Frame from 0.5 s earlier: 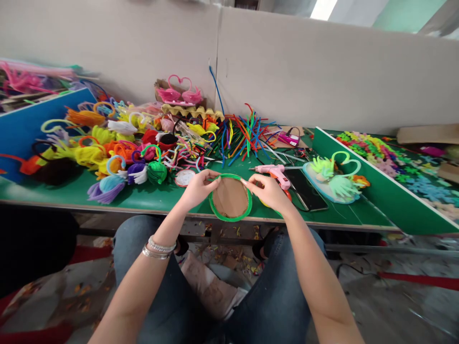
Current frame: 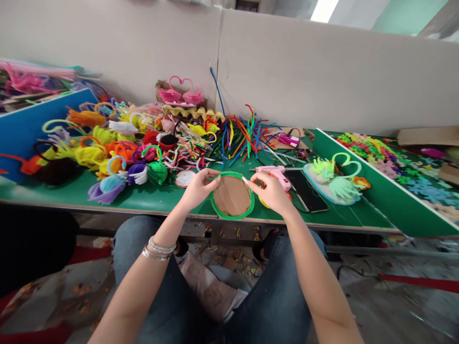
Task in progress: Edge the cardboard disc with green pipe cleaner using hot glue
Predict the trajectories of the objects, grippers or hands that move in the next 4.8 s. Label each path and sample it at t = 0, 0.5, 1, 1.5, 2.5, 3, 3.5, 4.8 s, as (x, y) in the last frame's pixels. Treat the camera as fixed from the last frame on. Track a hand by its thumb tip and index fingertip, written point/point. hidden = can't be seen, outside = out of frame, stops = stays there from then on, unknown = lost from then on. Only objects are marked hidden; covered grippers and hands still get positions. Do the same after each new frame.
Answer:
cardboard disc edged with green pipe cleaner: (232, 196) (232, 197) (231, 190) (231, 189) (239, 192) (240, 192) (242, 190) (245, 186)
left hand: (222, 178)/(221, 176) (223, 179)/(221, 178) (217, 174)/(216, 173) (218, 173)/(216, 172) (223, 183)/(227, 171) (217, 191)/(225, 170) (171, 150)/(179, 148) (201, 161)/(204, 163)
right hand: (245, 181)/(253, 189) (245, 182)/(252, 190) (246, 180)/(256, 189) (245, 178)/(253, 189) (249, 178)/(251, 180) (253, 178)/(253, 179) (256, 177)/(255, 178) (259, 174)/(258, 175)

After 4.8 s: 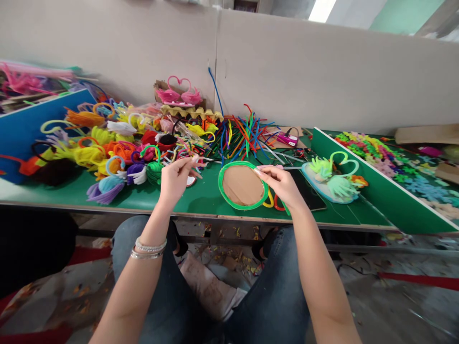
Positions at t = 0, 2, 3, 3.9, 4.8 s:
left hand: (200, 160)/(202, 162) (145, 144)/(170, 147) (221, 178)/(217, 179) (150, 146)/(164, 146) (209, 179)/(209, 190)

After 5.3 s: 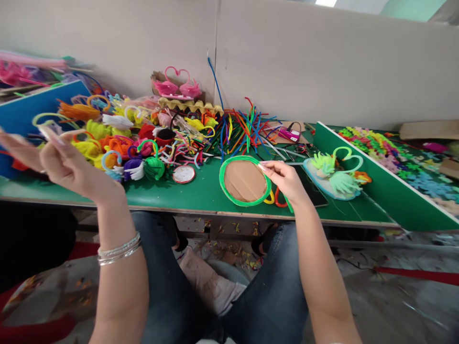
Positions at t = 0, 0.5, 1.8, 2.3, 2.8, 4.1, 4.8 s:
cardboard disc edged with green pipe cleaner: (245, 181) (245, 181) (236, 194) (233, 190) (232, 186) (236, 189) (235, 190)
right hand: (260, 168)/(260, 169) (262, 169)/(261, 168) (247, 179)/(248, 181) (246, 178)/(253, 178) (250, 176)/(254, 181) (251, 178)/(251, 179) (249, 180)/(250, 179)

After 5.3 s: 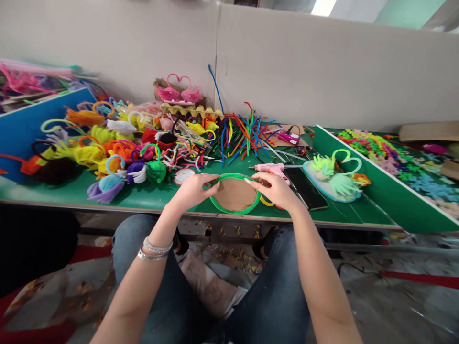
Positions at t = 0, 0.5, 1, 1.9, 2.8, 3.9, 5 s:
left hand: (219, 184)/(222, 179) (223, 187)/(230, 172) (226, 184)/(231, 173) (225, 185)/(230, 178) (227, 185)/(224, 180) (223, 190)/(232, 175) (223, 193)/(234, 175)
right hand: (248, 183)/(250, 182) (247, 184)/(248, 187) (246, 186)/(247, 188) (244, 187)/(247, 189) (248, 185)/(248, 176) (247, 181)/(254, 188) (249, 183)/(255, 192)

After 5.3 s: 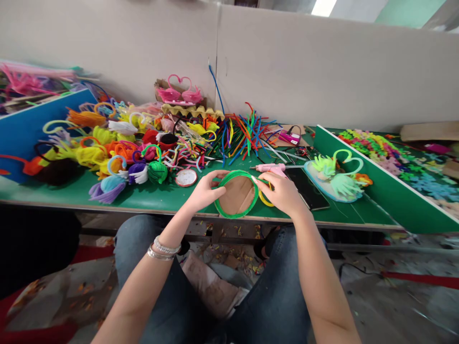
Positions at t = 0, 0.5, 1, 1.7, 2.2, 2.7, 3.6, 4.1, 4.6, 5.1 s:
cardboard disc edged with green pipe cleaner: (236, 195) (235, 196) (236, 199) (236, 204) (239, 198) (239, 198) (239, 202) stops
left hand: (223, 190)/(231, 174) (223, 191)/(227, 179) (225, 198)/(233, 178) (232, 196)/(236, 181) (234, 192)/(230, 177) (235, 192)/(230, 177) (229, 187)/(233, 180) stops
right hand: (255, 181)/(257, 186) (251, 181)/(256, 192) (250, 184)/(255, 192) (246, 186)/(254, 194) (251, 183)/(251, 183) (253, 182)/(256, 185) (251, 185)/(256, 193) (252, 185)/(259, 193) (253, 188)/(256, 194) (255, 190)/(256, 195)

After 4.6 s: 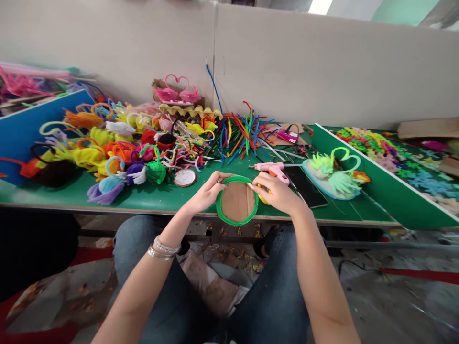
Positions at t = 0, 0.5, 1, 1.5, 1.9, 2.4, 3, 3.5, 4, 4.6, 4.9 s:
left hand: (225, 185)/(231, 179) (226, 186)/(232, 180) (223, 184)/(230, 178) (222, 182)/(229, 176) (230, 191)/(233, 181) (232, 194)/(236, 187) stops
right hand: (251, 187)/(254, 193) (253, 189)/(255, 194) (252, 190)/(257, 196) (253, 184)/(253, 188) (249, 187)/(250, 190) (244, 190)/(242, 188) (246, 186)/(242, 184) (245, 187)/(244, 184) (246, 188)/(243, 178) (247, 187)/(242, 183) (247, 188)/(243, 182)

